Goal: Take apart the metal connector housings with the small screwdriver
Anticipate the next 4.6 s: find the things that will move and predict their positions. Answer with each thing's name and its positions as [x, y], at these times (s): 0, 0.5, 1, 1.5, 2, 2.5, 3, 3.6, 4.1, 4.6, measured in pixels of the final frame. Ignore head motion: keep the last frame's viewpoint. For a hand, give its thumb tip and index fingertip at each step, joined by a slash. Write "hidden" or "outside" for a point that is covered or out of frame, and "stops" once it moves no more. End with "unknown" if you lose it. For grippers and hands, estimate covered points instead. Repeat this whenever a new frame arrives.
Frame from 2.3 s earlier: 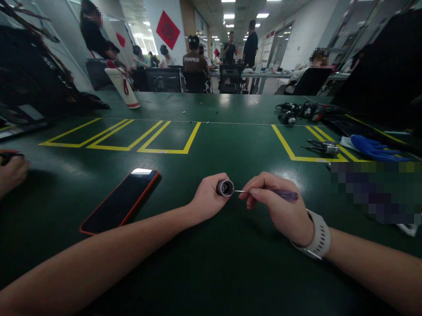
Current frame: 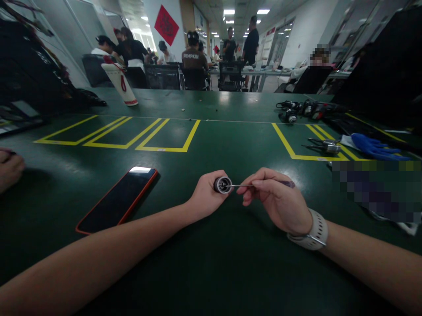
small purple-handled screwdriver: [262, 185] [261, 183] [267, 190] [263, 192] [270, 198] [272, 184] [268, 202] [271, 182] [267, 179] [276, 180]
metal connector housing: [223, 185] [223, 185] [222, 184] [221, 184] [227, 190] [229, 191] [229, 196] [229, 195] [225, 188] [219, 179]
left hand: [234, 190]/[227, 191] [236, 192]/[228, 192] [239, 191]/[229, 191] [243, 192]/[229, 191] [236, 196]/[231, 196] [239, 197]/[235, 195] [229, 199]/[233, 198] [233, 200]/[235, 199] [240, 199]/[235, 192] [239, 191]/[230, 185]
right hand: [252, 183]/[250, 187] [251, 182]/[250, 186] [253, 191]/[248, 195] [251, 194]/[247, 194] [251, 196]/[248, 204] [254, 185]/[253, 194] [251, 197]/[248, 209] [256, 184]/[258, 191] [255, 177]/[255, 184] [267, 177]/[265, 184]

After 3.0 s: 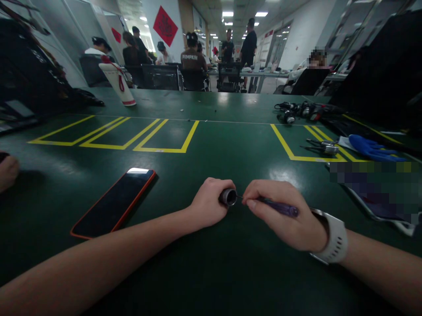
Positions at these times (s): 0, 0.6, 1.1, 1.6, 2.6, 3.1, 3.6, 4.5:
small purple-handled screwdriver: [269, 204] [271, 184] [268, 181] [276, 182] [249, 210] [304, 142] [316, 145] hidden
metal connector housing: [229, 197] [229, 196] [224, 189] [218, 181] [230, 201] [304, 138] [305, 149] [306, 150]
left hand: [229, 200]/[233, 199] [233, 201]/[234, 200] [240, 200]/[235, 194] [239, 193]/[229, 187] [249, 216]/[246, 195] [238, 195]/[237, 173] [238, 196]/[240, 182] [238, 196]/[242, 184]
right hand: [251, 199]/[248, 211] [257, 186]/[259, 193] [255, 179]/[255, 185] [267, 179]/[266, 186] [238, 215]/[237, 215] [297, 143]/[299, 140] [309, 150]/[308, 148] [316, 144]/[318, 143]

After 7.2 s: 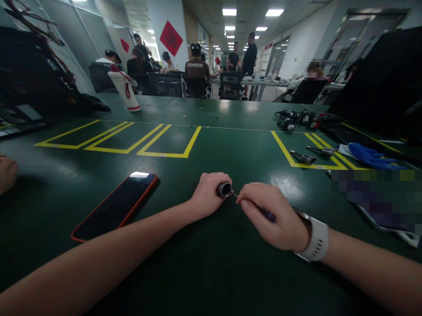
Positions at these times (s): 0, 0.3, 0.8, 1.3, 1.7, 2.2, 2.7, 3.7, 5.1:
small purple-handled screwdriver: [255, 205] [253, 187] [257, 199] [253, 185] [252, 188] [253, 187] stops
right hand: [245, 201]/[241, 210] [253, 183]/[250, 190] [247, 195]/[243, 206] [252, 180]/[248, 185] [251, 185]/[246, 193] [251, 184]/[247, 192] [252, 181]/[248, 187] [252, 183]/[248, 190] [253, 180]/[250, 186]

